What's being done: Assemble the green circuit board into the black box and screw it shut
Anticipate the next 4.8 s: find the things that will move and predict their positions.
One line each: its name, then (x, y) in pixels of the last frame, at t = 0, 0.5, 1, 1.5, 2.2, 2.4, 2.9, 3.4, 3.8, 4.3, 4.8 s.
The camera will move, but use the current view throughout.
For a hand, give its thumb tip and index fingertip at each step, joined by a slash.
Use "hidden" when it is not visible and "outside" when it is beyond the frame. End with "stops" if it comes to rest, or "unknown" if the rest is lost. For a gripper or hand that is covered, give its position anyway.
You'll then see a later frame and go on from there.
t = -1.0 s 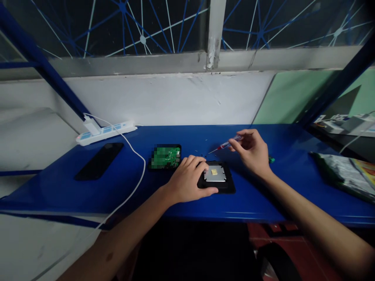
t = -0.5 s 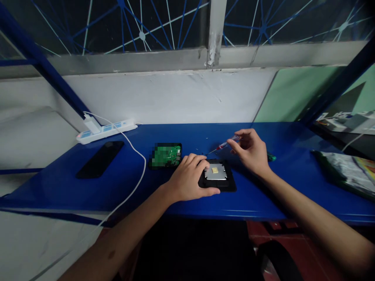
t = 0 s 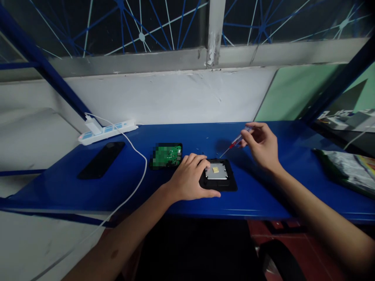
small screwdriver with clear and red handle: (236, 142) (239, 144) (238, 145) (238, 145) (238, 145) (238, 146) (238, 146) (238, 146) (237, 146) (226, 147) (228, 147)
right hand: (241, 132)/(246, 127) (242, 133)/(246, 128) (240, 134)/(244, 129) (240, 134)/(245, 129) (240, 135)/(245, 130) (240, 135)/(245, 130) (241, 135)/(247, 130) (241, 135)/(247, 130) (240, 137)/(244, 129) (228, 143)/(225, 131) (229, 144)/(229, 128)

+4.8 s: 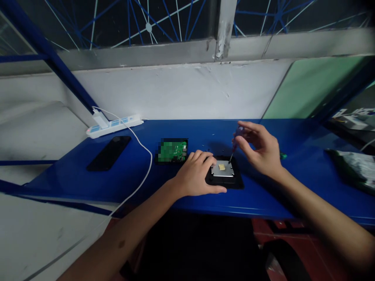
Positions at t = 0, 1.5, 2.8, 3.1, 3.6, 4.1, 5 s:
right hand: (237, 141)/(238, 124) (239, 139)/(243, 120) (246, 138)/(242, 119) (238, 141)/(239, 124) (236, 142)/(238, 127) (245, 139)/(241, 119) (237, 143)/(237, 126)

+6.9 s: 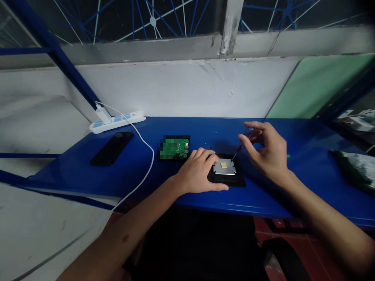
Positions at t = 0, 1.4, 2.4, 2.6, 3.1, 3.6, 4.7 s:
small screwdriver with clear and red handle: (243, 144) (229, 140) (249, 142) (250, 144) (249, 146) stops
left hand: (228, 191)/(217, 165) (228, 191)/(218, 165) (227, 183)/(219, 160) (231, 186)/(223, 165) (232, 178)/(224, 168) stops
right hand: (241, 138)/(244, 125) (234, 140)/(241, 131) (253, 132)/(257, 122) (251, 134)/(256, 124) (249, 136)/(253, 126) (248, 136)/(251, 125) (248, 136)/(250, 125)

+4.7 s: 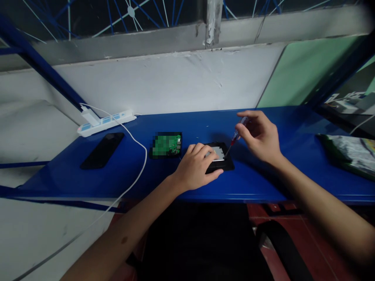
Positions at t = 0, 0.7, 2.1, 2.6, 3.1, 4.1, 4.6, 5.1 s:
left hand: (222, 170)/(217, 161) (219, 174)/(208, 149) (219, 172)/(208, 146) (219, 172)/(209, 147) stops
right hand: (236, 127)/(237, 116) (233, 134)/(233, 119) (235, 132)/(231, 116) (233, 132)/(233, 113) (231, 134)/(234, 114) (236, 132)/(231, 119) (232, 135)/(230, 122) (239, 131)/(233, 114)

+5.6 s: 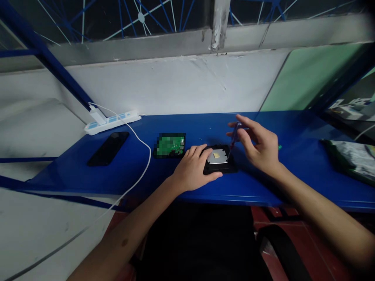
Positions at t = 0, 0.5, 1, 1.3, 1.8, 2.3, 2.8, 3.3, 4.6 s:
small screwdriver with clear and red handle: (234, 140) (235, 141) (235, 143) (235, 142) (234, 141) (235, 143) (234, 142) (229, 135) (224, 133)
right hand: (239, 134)/(237, 116) (245, 133)/(235, 119) (237, 136)/(233, 123) (235, 137)/(234, 118) (244, 135)/(236, 116) (235, 137)/(232, 124) (234, 136)/(230, 124) (230, 132)/(232, 114) (227, 125)/(232, 115)

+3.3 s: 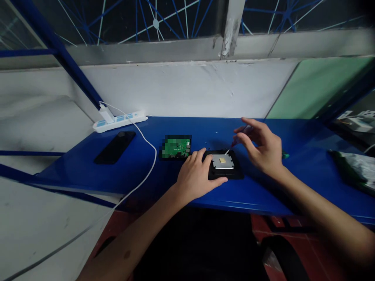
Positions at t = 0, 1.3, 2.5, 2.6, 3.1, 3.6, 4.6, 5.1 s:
small screwdriver with clear and red handle: (236, 140) (231, 138) (228, 143) (228, 143) (229, 142) (227, 142) (220, 143) (220, 145)
left hand: (225, 179)/(212, 157) (222, 179)/(211, 162) (219, 179)/(212, 164) stops
right hand: (238, 138)/(241, 120) (235, 130)/(240, 121) (230, 136)/(233, 125) unknown

